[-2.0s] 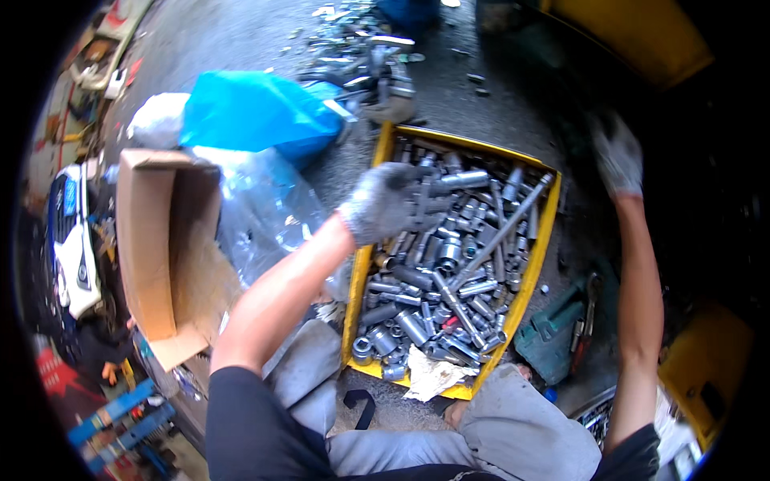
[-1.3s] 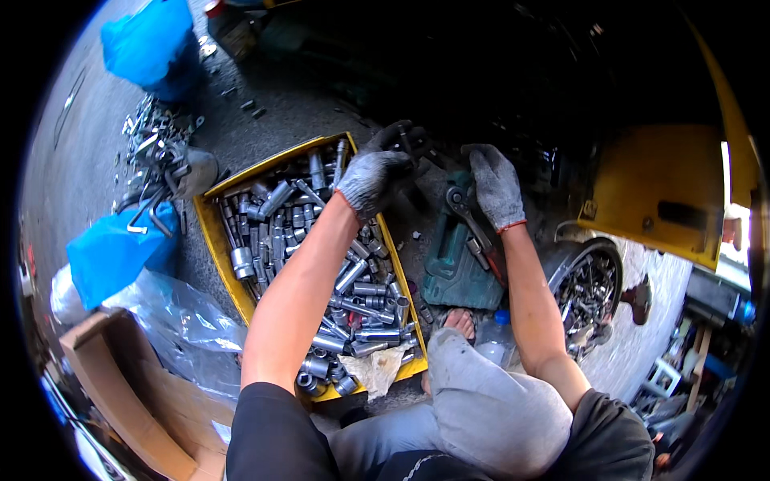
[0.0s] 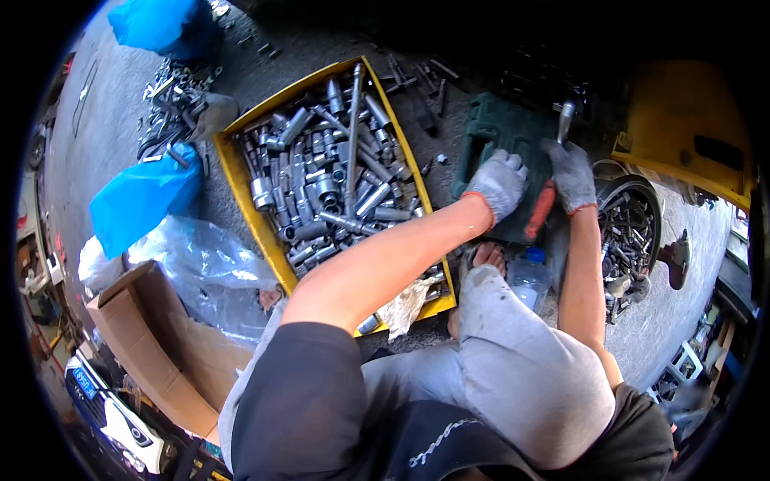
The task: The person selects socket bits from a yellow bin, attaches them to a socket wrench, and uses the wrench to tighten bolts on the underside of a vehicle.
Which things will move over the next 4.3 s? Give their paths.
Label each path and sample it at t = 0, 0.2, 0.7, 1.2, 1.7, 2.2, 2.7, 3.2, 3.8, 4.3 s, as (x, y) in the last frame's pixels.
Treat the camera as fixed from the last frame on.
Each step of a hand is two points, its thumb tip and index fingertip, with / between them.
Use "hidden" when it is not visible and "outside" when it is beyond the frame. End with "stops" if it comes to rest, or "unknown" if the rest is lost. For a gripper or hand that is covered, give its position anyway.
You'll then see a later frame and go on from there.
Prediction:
red-handled ratchet wrench: (552, 174) (545, 192) (528, 166) (530, 178) (527, 171) (526, 194) (519, 191) (509, 187) stops
long chrome socket: hidden (477, 127) (511, 104) (523, 127) (480, 104) hidden hidden hidden (530, 144) (530, 144)
short steel extension bar: (349, 224) (349, 224) (349, 224) (349, 224) (349, 224) (349, 224) (349, 224) (358, 186) hidden hidden
left hand: (510, 186)/(512, 179) (481, 123)/(482, 114) (500, 91)/(503, 90) (511, 94)/(497, 102) (413, 124)/(409, 110) (330, 269)/(340, 253) (354, 294)/(355, 284) (329, 272)/(333, 255) (352, 204)/(351, 182) (360, 157)/(344, 147)
right hand: (541, 139)/(547, 151) (551, 151)/(533, 168) (546, 138)/(518, 137) (568, 143)/(532, 138) (564, 100)/(507, 108) (510, 155)/(530, 154) (414, 185)/(412, 170) (382, 207)/(400, 195) (398, 189)/(403, 184) (389, 176)/(397, 177)

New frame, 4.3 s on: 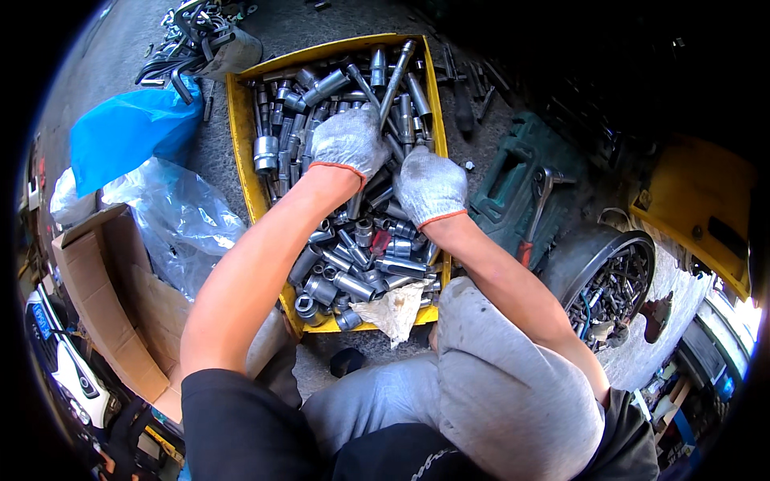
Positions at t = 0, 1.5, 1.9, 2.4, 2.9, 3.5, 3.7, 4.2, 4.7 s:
red-handled ratchet wrench: (537, 216) (537, 216) (548, 213) (532, 214) (520, 233) (525, 230) (549, 237) hidden hidden
long chrome socket: (565, 180) (565, 180) (578, 185) (564, 181) (552, 200) (555, 199) (580, 189) hidden hidden
left hand: (386, 139)/(369, 123) outside (452, 79)/(443, 87) (547, 189)/(533, 168) (521, 203)/(521, 186) (531, 205)/(528, 187) (549, 201)/(544, 184) unknown
right hand: (409, 167)/(416, 171) (369, 261)/(381, 262) (538, 193)/(544, 188) (527, 213)/(532, 208) (576, 213)/(578, 200) (565, 205)/(567, 199) (584, 216)/(591, 193) unknown

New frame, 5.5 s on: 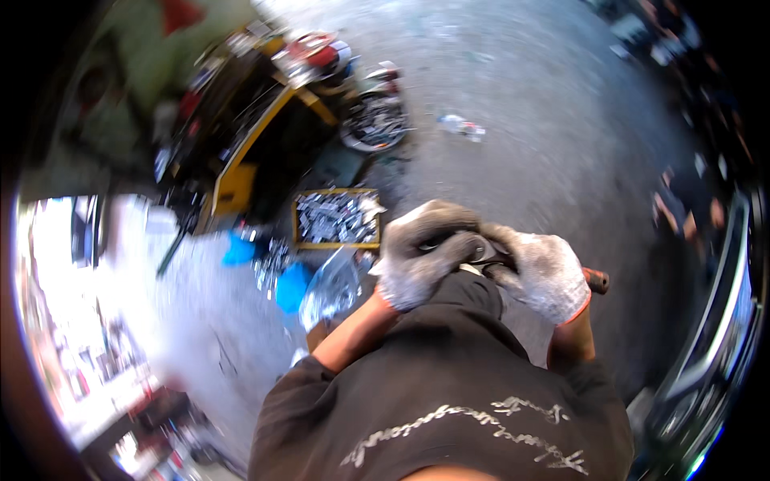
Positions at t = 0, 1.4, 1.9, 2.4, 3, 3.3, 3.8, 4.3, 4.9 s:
yellow bin of sockets: (337, 218) (342, 226) (337, 220) (329, 221) (326, 224) stops
red-handled ratchet wrench: (511, 259) (401, 167) stops
steel star bit: hidden hidden hidden hidden (334, 248) (329, 224) (321, 179) hidden hidden
left hand: (470, 241)/(472, 227) (334, 248)/(336, 253) (346, 247)/(349, 250) (331, 248)/(332, 252) (332, 250)/(334, 257) (326, 242)/(327, 248) (319, 181)/(322, 181) (308, 179)/(307, 181) (300, 179)/(300, 180)
right hand: (490, 269)/(490, 236) (399, 170)/(404, 166) (365, 194)/(365, 191) (360, 199)/(360, 195) (360, 201)/(362, 200) (333, 171)/(331, 167) (319, 157)/(320, 152) stops

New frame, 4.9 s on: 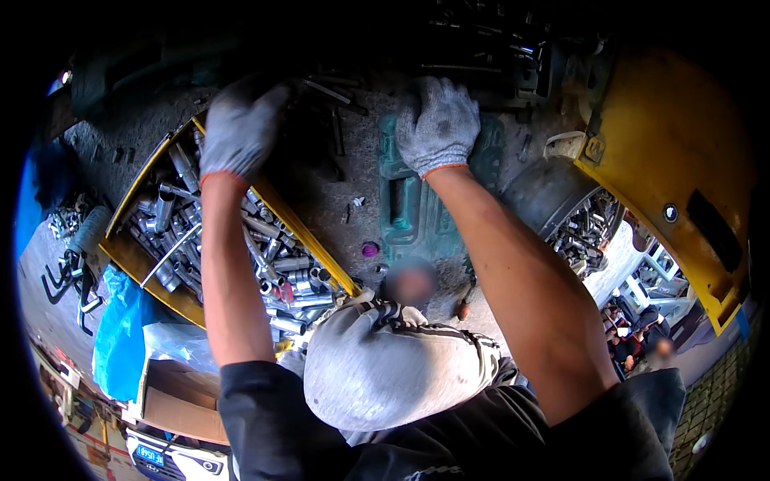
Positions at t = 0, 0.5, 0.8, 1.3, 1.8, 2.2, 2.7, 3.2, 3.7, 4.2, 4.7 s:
left hand: (277, 88)/(273, 77) (274, 189)/(283, 173) (331, 176)/(320, 156) (326, 179)/(311, 167) (367, 198)/(363, 188) (361, 189)/(360, 183) (363, 169)/(362, 166) (325, 134)/(316, 128) (306, 104)/(299, 97) (305, 94)/(287, 88) (304, 79)/(289, 69)

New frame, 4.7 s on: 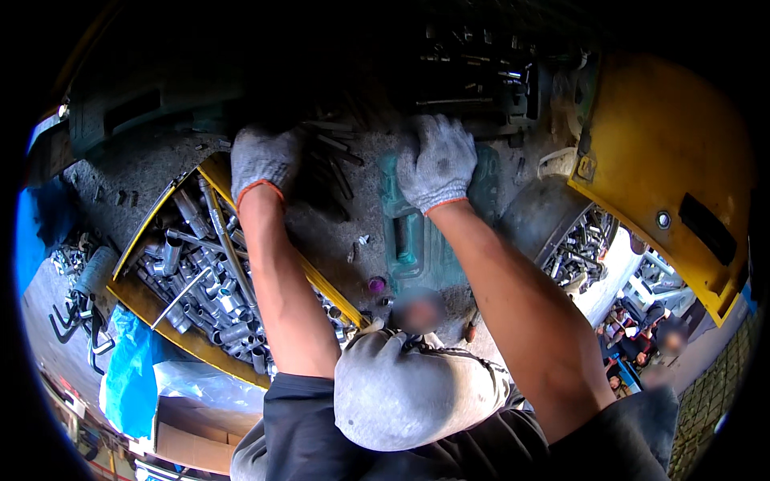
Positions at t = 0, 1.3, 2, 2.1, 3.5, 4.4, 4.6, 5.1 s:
steel star bit: hidden hidden hidden hidden (303, 351) (346, 387) (360, 388) (355, 400)
steel star bit: hidden hidden hidden hidden hidden (355, 388) (372, 392) (365, 399)
left hand: (302, 121)/(285, 111) (287, 122)/(264, 125) (261, 144)/(269, 142) (263, 148)/(270, 147) (268, 332)/(288, 339) (364, 386)/(341, 384) (377, 389)/(355, 386) (372, 398)/(352, 396)
right hand: (402, 145)/(414, 120) (399, 138)/(409, 117) (403, 132)/(413, 112) (403, 132)/(412, 112) (348, 149)/(357, 131) (360, 385)/(342, 387) (372, 389)/(357, 393) (371, 394)/(354, 398)

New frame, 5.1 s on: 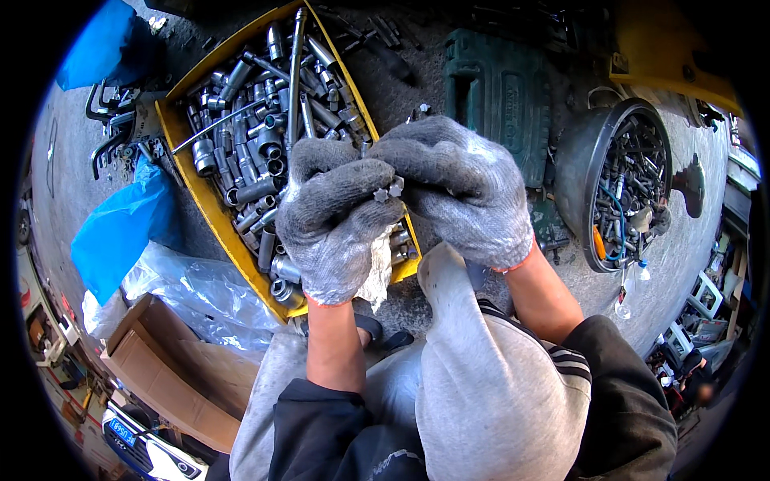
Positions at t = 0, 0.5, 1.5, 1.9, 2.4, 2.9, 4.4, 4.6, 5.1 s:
steel star bit: (381, 195) (384, 194) (374, 171) (381, 159) hidden hidden hidden hidden hidden
steel star bit: (397, 188) (397, 187) (403, 171) (389, 154) hidden hidden hidden hidden hidden
left hand: (407, 214)/(380, 169) (383, 196)/(374, 167) (390, 185)/(375, 153) (366, 153)/(367, 143) (383, 161)/(380, 149) (373, 112)/(354, 114) (370, 119)/(354, 116) stops
right hand: (408, 195)/(384, 159) (415, 193)/(386, 160) (413, 182)/(390, 149) (395, 162)/(396, 157) (414, 41)/(425, 39) (386, 47)/(401, 35) (393, 18)/(413, 17) (386, 42)/(410, 45) (358, 40)/(371, 34)

